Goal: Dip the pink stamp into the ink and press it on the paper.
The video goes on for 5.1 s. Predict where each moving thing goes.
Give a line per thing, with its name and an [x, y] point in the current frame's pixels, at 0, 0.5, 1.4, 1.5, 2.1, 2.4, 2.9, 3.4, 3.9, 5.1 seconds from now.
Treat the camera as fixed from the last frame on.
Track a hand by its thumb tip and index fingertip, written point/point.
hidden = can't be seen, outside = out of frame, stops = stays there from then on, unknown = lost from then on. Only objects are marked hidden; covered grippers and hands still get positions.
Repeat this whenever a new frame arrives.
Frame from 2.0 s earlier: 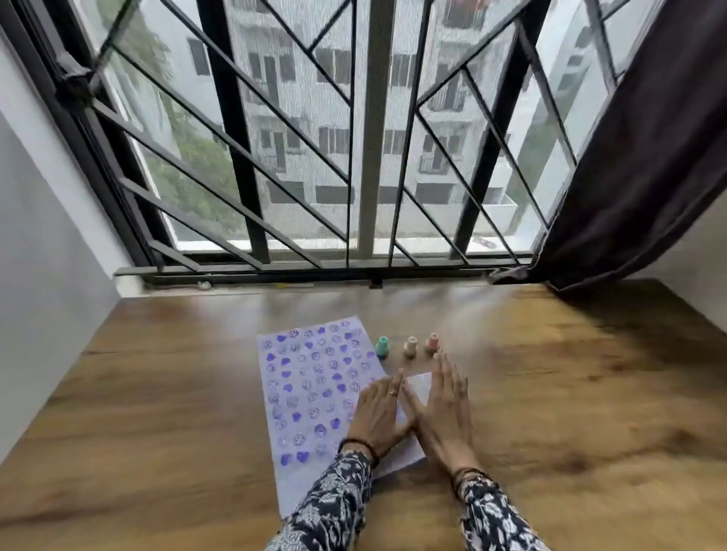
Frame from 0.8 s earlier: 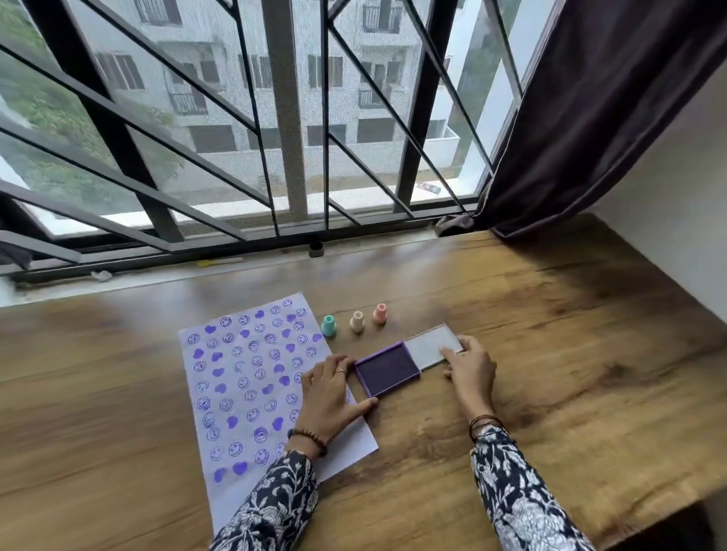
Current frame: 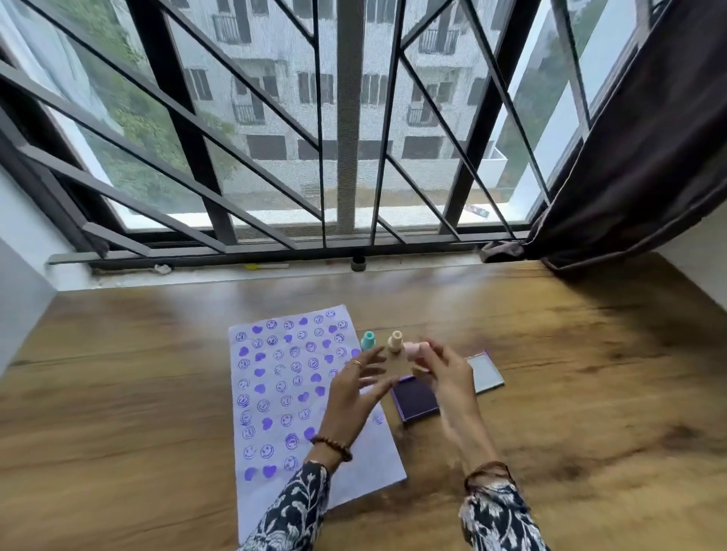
pink stamp: [416, 350] [427, 373] [439, 397] [437, 396] [435, 394] [421, 388] [370, 446] [367, 439] [377, 428] [373, 406]
pink stamp cap: [408, 350] [404, 377] [388, 390] [387, 390] [387, 387] [321, 393] [312, 410] [311, 408] [307, 405] [360, 409]
left hand: [394, 379]/[384, 343] [406, 391]/[404, 362] [389, 395]/[389, 385] [389, 396]/[387, 385] [390, 391]/[390, 383] [327, 401]/[325, 391] [317, 416]/[314, 408] [314, 415]/[314, 405] [309, 409]/[310, 403] [362, 420]/[363, 402]
right hand: [422, 347]/[416, 339] [433, 371]/[419, 375] [437, 400]/[437, 400] [435, 399]/[437, 400] [439, 395]/[442, 393] [420, 391]/[432, 395] [363, 450]/[366, 448] [361, 430]/[363, 425] [368, 436]/[367, 438] [365, 414]/[372, 408]

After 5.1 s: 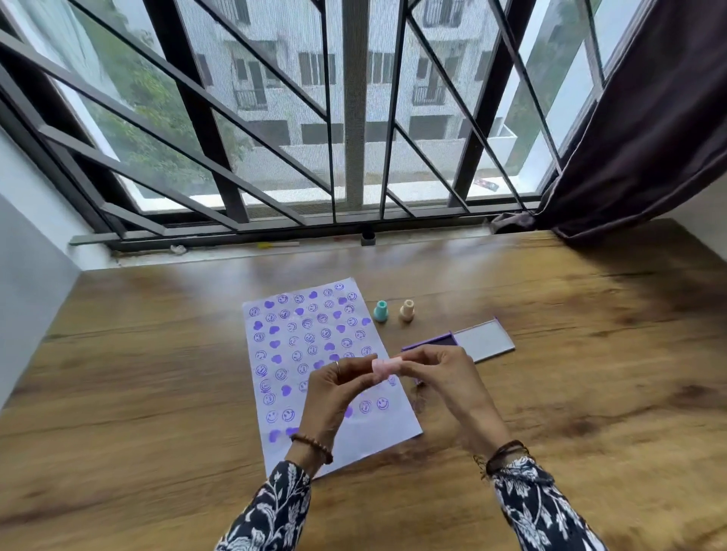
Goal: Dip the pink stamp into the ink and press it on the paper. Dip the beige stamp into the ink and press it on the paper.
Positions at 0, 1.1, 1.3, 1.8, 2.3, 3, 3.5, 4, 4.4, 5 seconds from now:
pink stamp: [389, 366] [434, 312] [440, 304] stops
beige stamp: [407, 310] [406, 307] [411, 308] [421, 325] [426, 340] [450, 359] [445, 356] [407, 381] [395, 395] [401, 374]
beige and orange stamp cap: hidden [401, 309] [400, 308] [408, 322] [406, 336] [402, 359] [401, 361] [361, 376] [359, 374] [349, 362]
left hand: [378, 379]/[378, 362] [410, 314]/[393, 293] [403, 318]/[392, 297] [416, 333]/[414, 315] [409, 348]/[408, 327] [410, 360]/[406, 359] [408, 360]/[404, 360] [366, 378]/[363, 372] [364, 377]/[361, 371] [355, 368]/[352, 359]
right hand: [381, 369]/[388, 365] [409, 305]/[407, 297] [414, 306]/[414, 294] [428, 325]/[411, 320] [434, 329]/[413, 343] [448, 354]/[451, 358] [447, 355]/[442, 350] [403, 380]/[403, 379] [394, 390]/[391, 384] [395, 383]/[398, 375]

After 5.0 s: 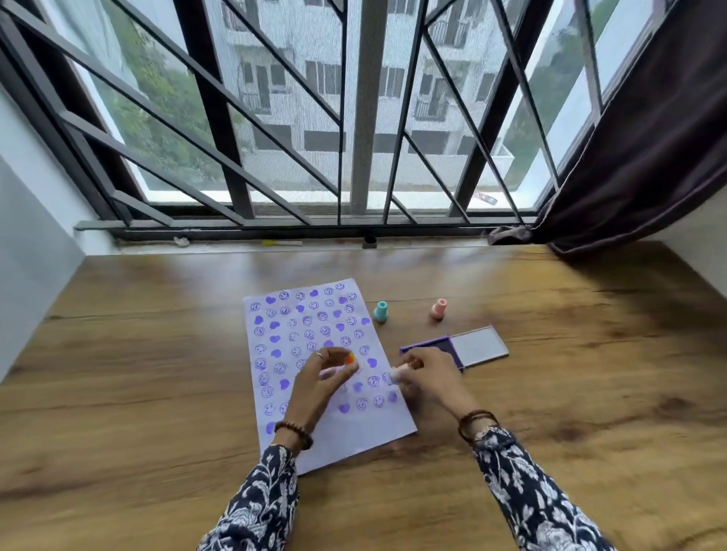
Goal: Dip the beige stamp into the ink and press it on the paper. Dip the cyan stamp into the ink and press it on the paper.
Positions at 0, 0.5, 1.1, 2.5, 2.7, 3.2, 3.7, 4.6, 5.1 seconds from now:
beige stamp: [399, 373] [397, 365] [393, 355] [413, 314] stops
cyan stamp: [381, 311] [381, 311] [381, 311] [393, 354] [408, 357] [431, 362] [426, 361] [390, 393] [311, 479]
beige and orange stamp cap: [350, 358] [379, 362] [382, 355] hidden hidden hidden hidden hidden hidden
cyan stamp cap: hidden hidden hidden [383, 357] [389, 365] [410, 375] [407, 370] [297, 424] [296, 430]
paper sheet with purple prints: [323, 371] [323, 371] [323, 371] [323, 371] [323, 371] [323, 371] [323, 371] [310, 381] [310, 382]
left hand: [355, 364]/[352, 355] [378, 365]/[384, 357] [382, 365]/[384, 356] [389, 372]/[387, 354] [396, 380]/[390, 363] [414, 388]/[413, 369] [410, 381]/[409, 365] [306, 430]/[300, 419] [301, 440]/[296, 428]
right hand: [393, 380]/[396, 373] [398, 371]/[399, 356] [390, 353]/[393, 346] [397, 357]/[394, 343] [414, 352]/[407, 357] [431, 367]/[431, 365] [430, 360]/[425, 355] [384, 395]/[389, 393] [306, 486]/[310, 469]

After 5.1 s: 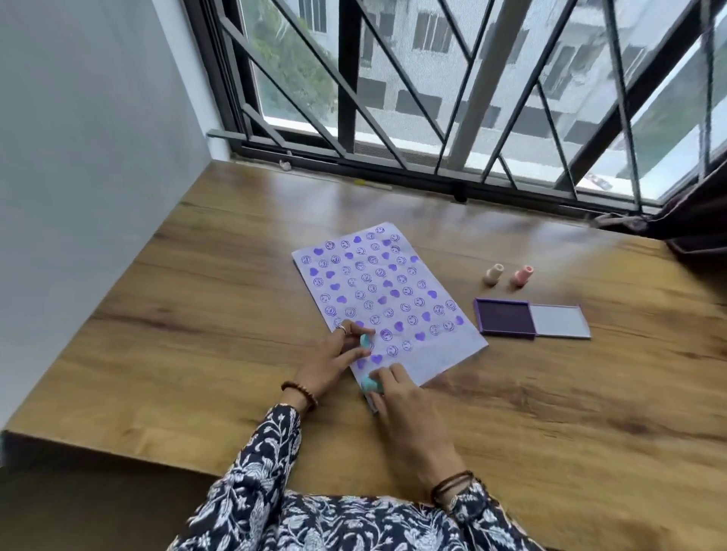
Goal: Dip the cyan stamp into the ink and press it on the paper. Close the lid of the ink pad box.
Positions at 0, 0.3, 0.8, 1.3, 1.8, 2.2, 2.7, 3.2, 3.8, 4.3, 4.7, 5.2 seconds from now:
white ink pad lid: [560, 322] [560, 322] [560, 322] [560, 322] [560, 322] [560, 322] [560, 322] [553, 323] [505, 316] [499, 318] [510, 317] [508, 315]
cyan stamp: [370, 384] [371, 383] [364, 379] [410, 348] [413, 336] [439, 296] [457, 267] stops
cyan stamp cap: [366, 341] [366, 342] [365, 341] [374, 348] [401, 336] [435, 297] hidden hidden hidden hidden hidden hidden
left hand: [368, 351]/[367, 339] [369, 351]/[368, 339] [367, 347]/[370, 334] [379, 361]/[378, 333] [402, 350]/[407, 329] [442, 306]/[440, 291] [460, 273]/[446, 260] [485, 341]/[478, 295] [484, 328]/[477, 293] [480, 326]/[473, 295] [479, 332]/[472, 295] [481, 332]/[473, 295]
right hand: [368, 386]/[372, 375] [368, 383]/[373, 381] [372, 365]/[367, 357] [409, 350]/[404, 342] [415, 344]/[412, 330] [444, 287]/[445, 299] [481, 269]/[479, 263] [566, 328]/[582, 328] [478, 330]/[482, 326] [479, 320]/[506, 311] [492, 319]/[501, 315] [485, 317]/[514, 312]

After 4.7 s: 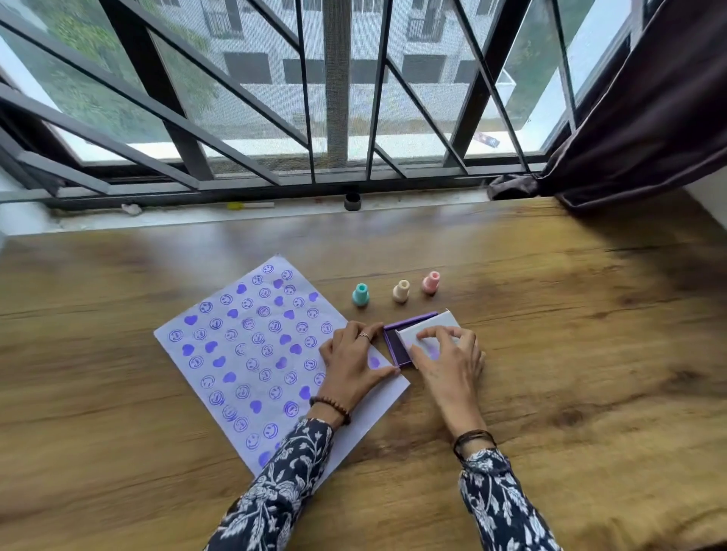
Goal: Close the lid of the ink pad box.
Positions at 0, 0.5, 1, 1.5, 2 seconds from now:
right hand: [410, 348]/[419, 338] [402, 350]/[431, 332] [391, 361]/[427, 337] [399, 360]/[434, 337] [396, 349]/[430, 326]

